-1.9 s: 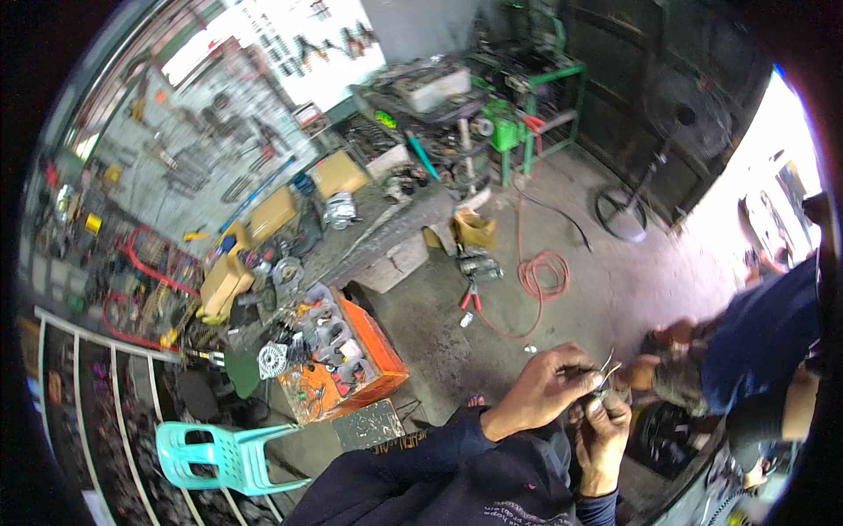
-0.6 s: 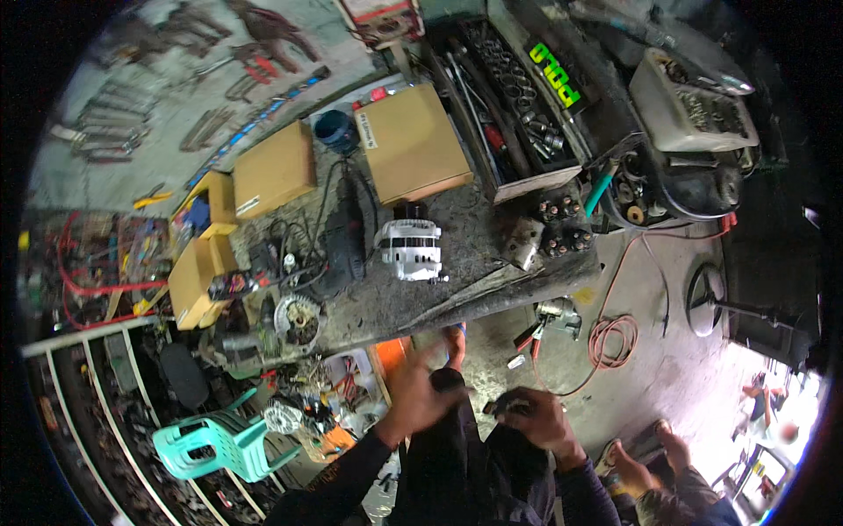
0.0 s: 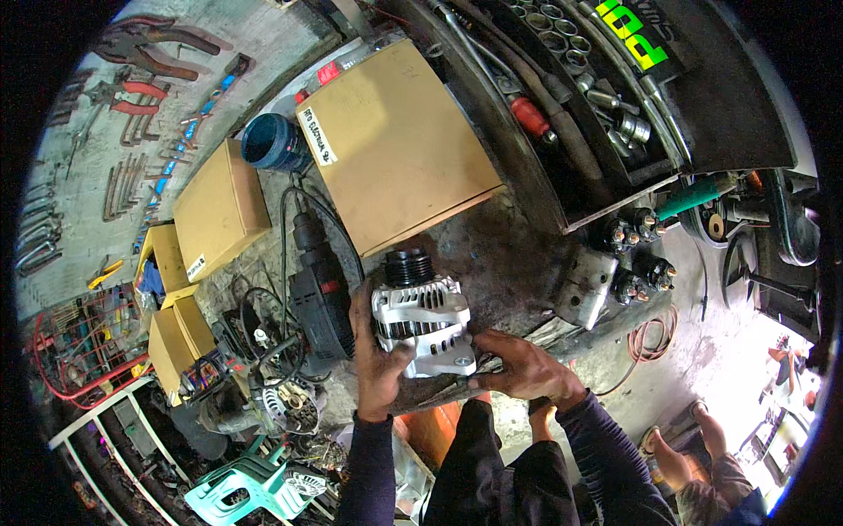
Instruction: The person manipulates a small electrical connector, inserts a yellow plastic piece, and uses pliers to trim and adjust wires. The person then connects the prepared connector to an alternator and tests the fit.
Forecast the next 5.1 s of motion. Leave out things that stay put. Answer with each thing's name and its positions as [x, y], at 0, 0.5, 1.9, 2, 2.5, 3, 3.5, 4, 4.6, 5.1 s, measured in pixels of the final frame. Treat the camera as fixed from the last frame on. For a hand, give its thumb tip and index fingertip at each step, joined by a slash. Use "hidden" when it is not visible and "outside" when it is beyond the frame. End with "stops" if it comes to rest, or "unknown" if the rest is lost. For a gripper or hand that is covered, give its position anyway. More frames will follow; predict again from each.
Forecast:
silver alternator: [423, 320] [437, 371] [462, 345] stops
small gray electrical connector with wires: [514, 437] [476, 418] [470, 384] stops
left hand: [410, 347]/[361, 286] [415, 334]/[414, 322] [458, 339]/[403, 293] [458, 338]/[407, 296] [462, 338]/[407, 303] [457, 337]/[405, 306] [446, 333]/[401, 303] stops
right hand: [472, 386]/[466, 342] [473, 440]/[464, 412] [472, 399]/[479, 377] [470, 398]/[476, 377] [486, 392]/[486, 380] [490, 392]/[486, 377] [491, 396]/[491, 387] [492, 398]/[492, 384] [482, 395]/[479, 371] [478, 399]/[482, 371]

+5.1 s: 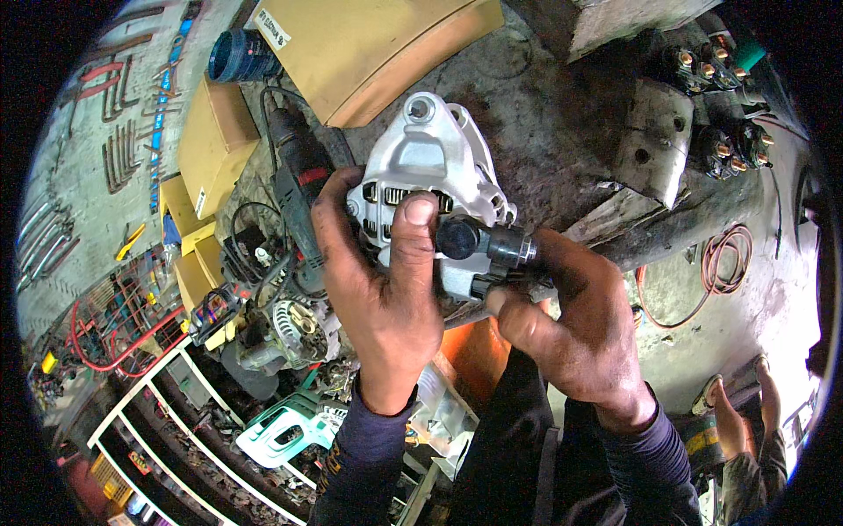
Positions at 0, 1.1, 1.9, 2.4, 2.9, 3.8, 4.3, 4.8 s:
small gray electrical connector with wires: [485, 287] [492, 287] [494, 299] [491, 291] [489, 294] [493, 293] [492, 295] [561, 299]
left hand: [419, 194]/[358, 172] [419, 195]/[353, 179] [422, 208]/[360, 184] [417, 198]/[365, 174] [421, 204]/[367, 178] [420, 203]/[363, 180] [422, 204]/[364, 179] [396, 202]/[357, 176]
right hand: [492, 310]/[504, 267] [516, 321]/[528, 261] [517, 317]/[520, 284] [511, 336]/[511, 281] [508, 332]/[510, 280] [511, 312]/[521, 279] [512, 317]/[524, 281] [568, 343]/[585, 277]

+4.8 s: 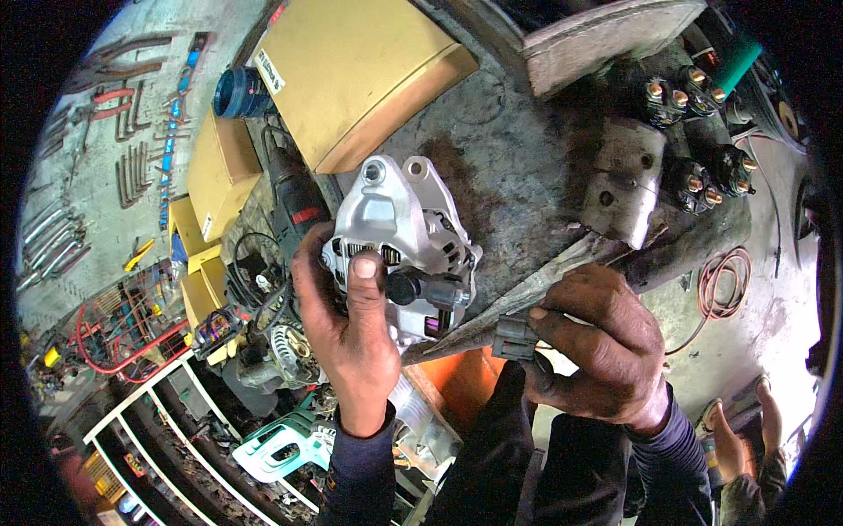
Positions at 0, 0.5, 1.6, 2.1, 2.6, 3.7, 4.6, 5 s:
small gray electrical connector with wires: [515, 339] [515, 428] [536, 492] outside [567, 524] [553, 516] [572, 515] [590, 514]
left hand: [361, 254]/[337, 224] [482, 492]/[451, 362] [542, 509]/[523, 472] outside outside/[592, 523] outside/[541, 440] outside/[556, 456] outside/[564, 501]
right hand: [526, 379]/[535, 321] [530, 461]/[546, 420] [541, 499]/[568, 467] outside/[568, 474] outside/[555, 470] outside/[586, 517] outside/[596, 484] outside/[617, 479]

